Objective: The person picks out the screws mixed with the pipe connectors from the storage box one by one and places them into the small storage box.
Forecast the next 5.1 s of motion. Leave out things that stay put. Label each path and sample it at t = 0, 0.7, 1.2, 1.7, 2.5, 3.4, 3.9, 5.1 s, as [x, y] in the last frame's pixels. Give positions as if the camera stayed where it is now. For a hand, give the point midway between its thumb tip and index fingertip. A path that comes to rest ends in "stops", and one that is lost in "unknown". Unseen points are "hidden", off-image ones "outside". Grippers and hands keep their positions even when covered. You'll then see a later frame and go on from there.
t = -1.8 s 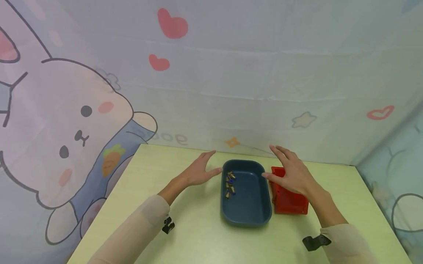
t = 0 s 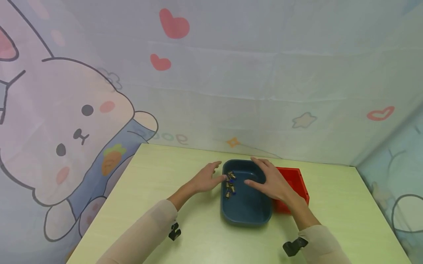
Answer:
right hand: [245, 167] [240, 170] [238, 173] [235, 174] [230, 181] [227, 191] stops

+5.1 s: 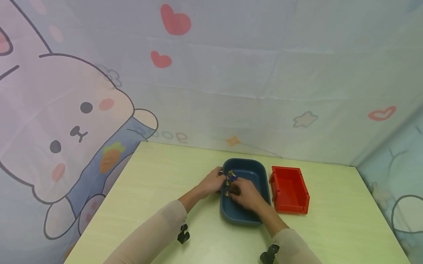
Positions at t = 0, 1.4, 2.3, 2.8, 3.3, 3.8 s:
small metal screw: hidden hidden [232, 187] [238, 183] [247, 182] [257, 175]
right hand: [228, 189] [230, 191] [231, 185] [237, 182] [244, 180] [254, 175]

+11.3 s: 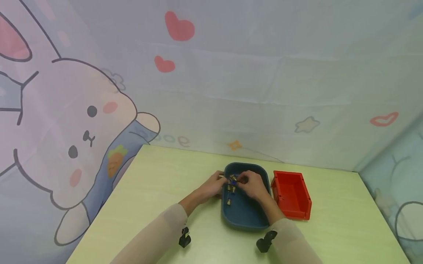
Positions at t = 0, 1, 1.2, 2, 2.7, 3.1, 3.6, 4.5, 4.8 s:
small metal screw: hidden hidden hidden hidden [236, 179] [242, 178] [248, 179] [256, 179] [261, 181]
right hand: [235, 179] [235, 184] [235, 184] [233, 182] [235, 178] [240, 176] [246, 179] [253, 180] [259, 180]

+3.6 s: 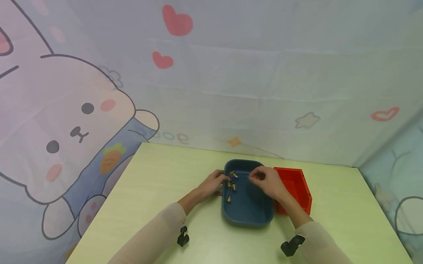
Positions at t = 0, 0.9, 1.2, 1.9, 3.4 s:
small metal screw: [249, 176] [256, 176] [262, 178] [271, 177] [284, 175]
right hand: [246, 176] [254, 177] [259, 177] [269, 176] [280, 174]

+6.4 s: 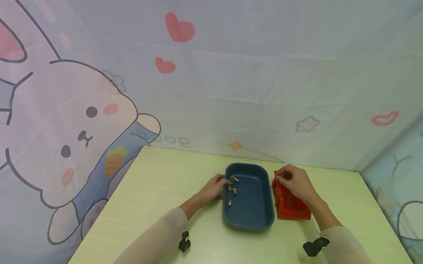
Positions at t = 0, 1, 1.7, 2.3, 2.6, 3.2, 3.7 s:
right hand: [272, 174] [253, 173] [246, 175] [238, 178] [235, 181] [232, 184] [230, 185]

